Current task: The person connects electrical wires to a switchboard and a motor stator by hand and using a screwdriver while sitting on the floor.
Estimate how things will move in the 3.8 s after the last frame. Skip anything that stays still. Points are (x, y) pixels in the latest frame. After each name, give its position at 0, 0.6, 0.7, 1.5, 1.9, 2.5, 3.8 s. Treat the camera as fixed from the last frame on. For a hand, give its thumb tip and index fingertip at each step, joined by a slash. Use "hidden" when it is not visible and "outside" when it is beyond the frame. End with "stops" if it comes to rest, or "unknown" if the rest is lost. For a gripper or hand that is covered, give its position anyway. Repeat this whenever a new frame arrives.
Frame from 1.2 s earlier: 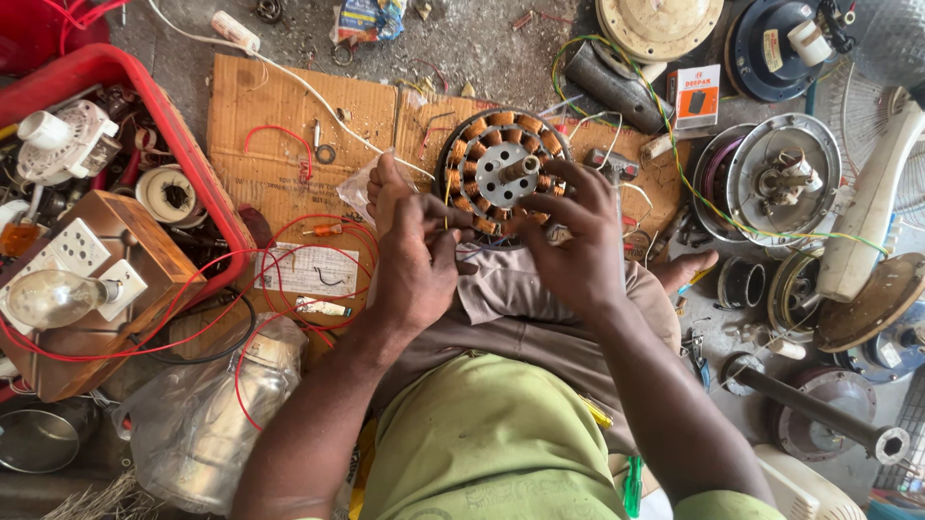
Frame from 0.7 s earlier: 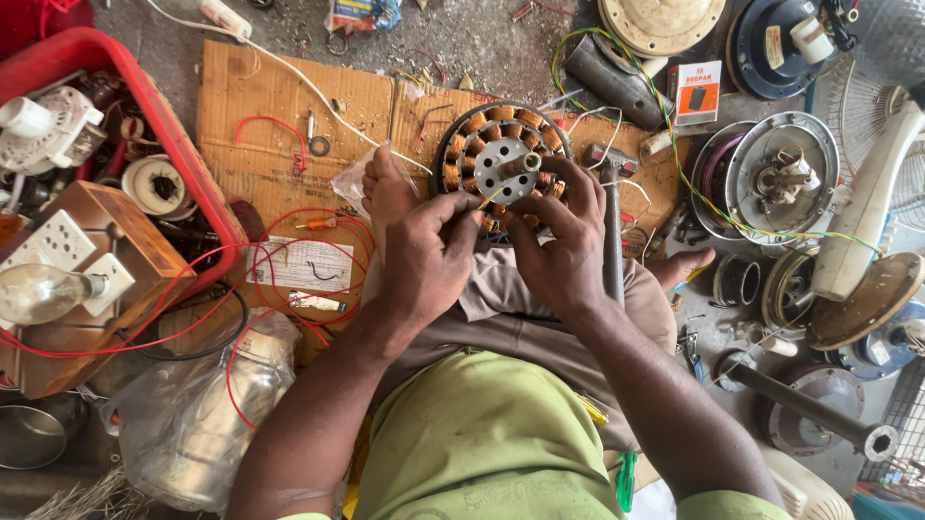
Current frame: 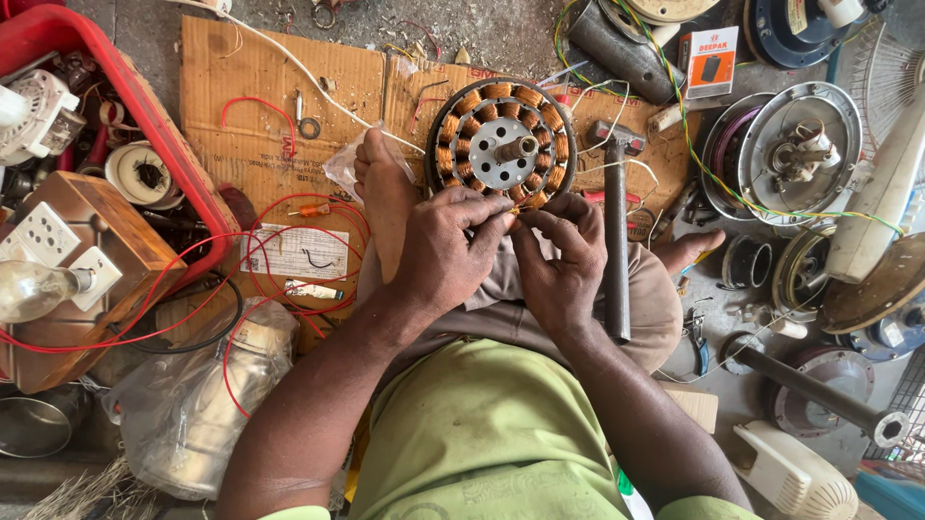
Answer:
right hand: (516, 226)/(526, 216) (520, 226)/(522, 218) (522, 225)/(522, 216) (528, 217)/(540, 208) (540, 225)/(546, 215) (519, 221)/(522, 214) (543, 221)/(535, 221)

